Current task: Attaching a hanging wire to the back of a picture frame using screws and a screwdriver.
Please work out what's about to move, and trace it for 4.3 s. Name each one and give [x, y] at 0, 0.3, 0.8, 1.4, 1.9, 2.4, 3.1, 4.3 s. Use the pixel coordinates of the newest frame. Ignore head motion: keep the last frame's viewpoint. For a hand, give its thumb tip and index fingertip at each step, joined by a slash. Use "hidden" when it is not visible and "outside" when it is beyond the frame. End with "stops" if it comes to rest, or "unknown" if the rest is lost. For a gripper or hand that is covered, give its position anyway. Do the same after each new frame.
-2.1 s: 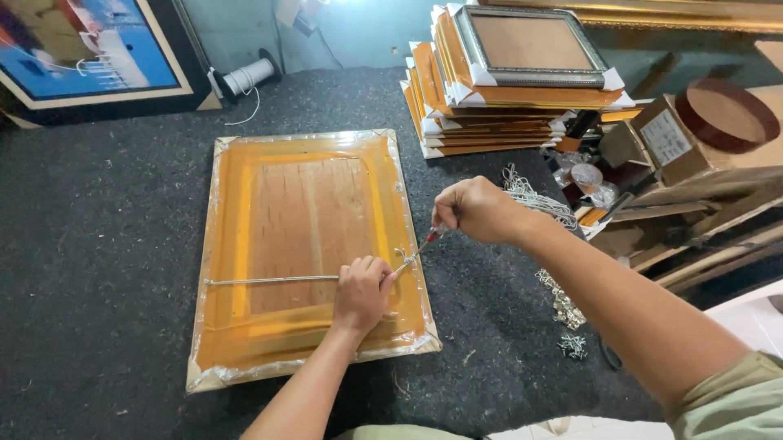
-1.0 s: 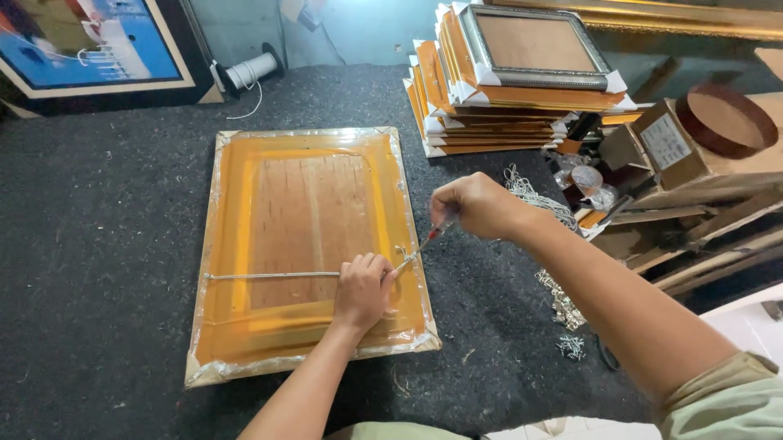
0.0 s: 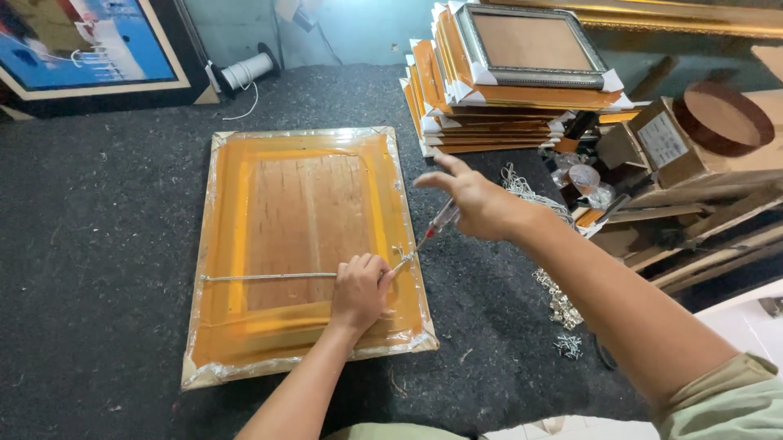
right hand: [469, 222]/[417, 187] [437, 205]/[454, 210] [449, 227]/[443, 234] [435, 202]/[440, 208] [452, 222]/[443, 227] [423, 199]/[454, 207] [464, 221]/[421, 208] [440, 201]/[453, 209]

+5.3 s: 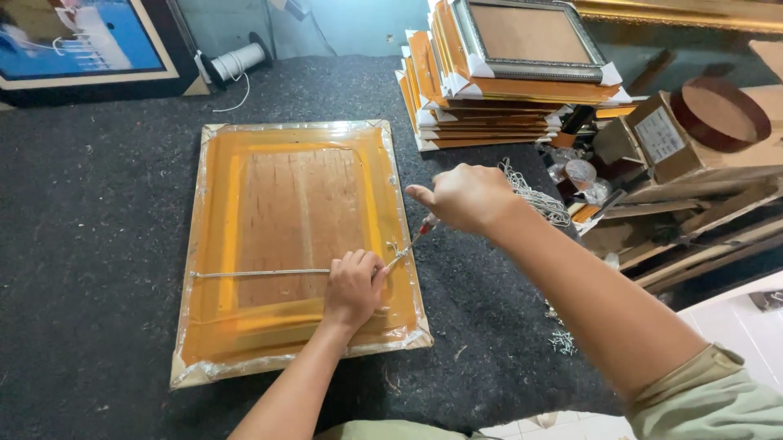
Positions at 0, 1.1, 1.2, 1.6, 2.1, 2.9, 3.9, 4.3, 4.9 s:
right hand: [414, 190]/[443, 202] [429, 218]/[441, 212] [428, 213]/[429, 200] [449, 211]/[431, 219] [432, 194]/[440, 198] [403, 221]/[414, 153] [414, 239]/[408, 171] [435, 203]/[429, 193] [423, 216]/[432, 182]

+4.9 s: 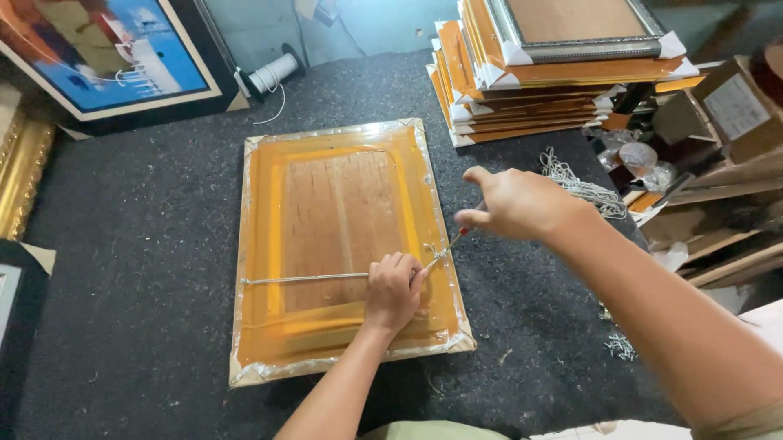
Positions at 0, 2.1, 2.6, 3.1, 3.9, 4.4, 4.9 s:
right hand: [461, 219]/[470, 183] [482, 219]/[461, 232] [472, 220]/[458, 235] [463, 217]/[456, 230] [479, 219]/[460, 234] [486, 213]/[462, 235] [467, 221]/[443, 213]

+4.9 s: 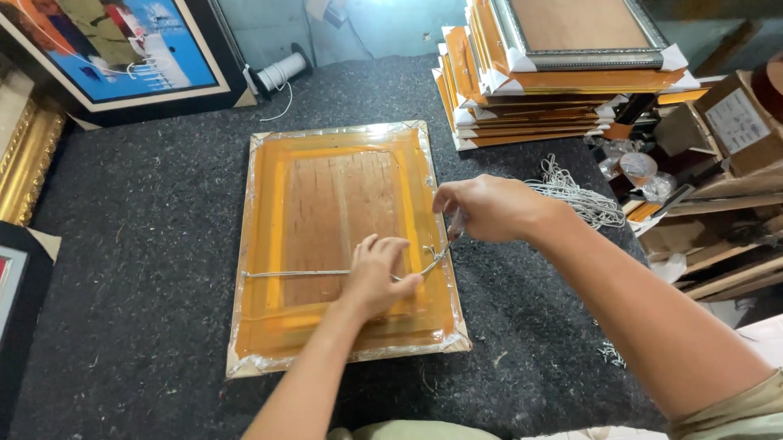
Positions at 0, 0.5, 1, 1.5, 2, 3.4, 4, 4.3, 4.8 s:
left hand: [418, 283]/[409, 245] [429, 291]/[428, 261] [429, 292]/[428, 255] [427, 291]/[429, 259] [428, 290]/[428, 257] [427, 291]/[432, 264] stops
right hand: [467, 223]/[444, 215] [456, 197]/[468, 205] [487, 219]/[473, 222] [462, 194]/[476, 190] [486, 217]/[465, 208] [467, 194]/[485, 187] [499, 217]/[462, 185] [475, 194]/[485, 198] [488, 219]/[476, 223]

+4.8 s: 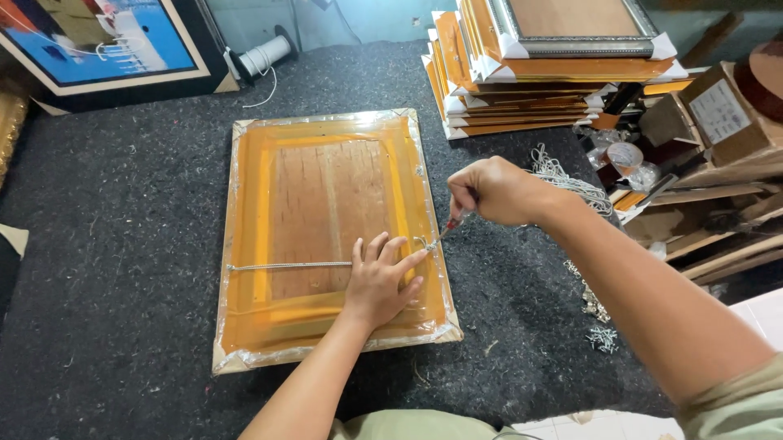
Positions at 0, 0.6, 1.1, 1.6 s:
right hand: [481, 210]/[469, 214] [451, 196]/[444, 185] [469, 218]/[443, 162] [457, 192]/[458, 185]

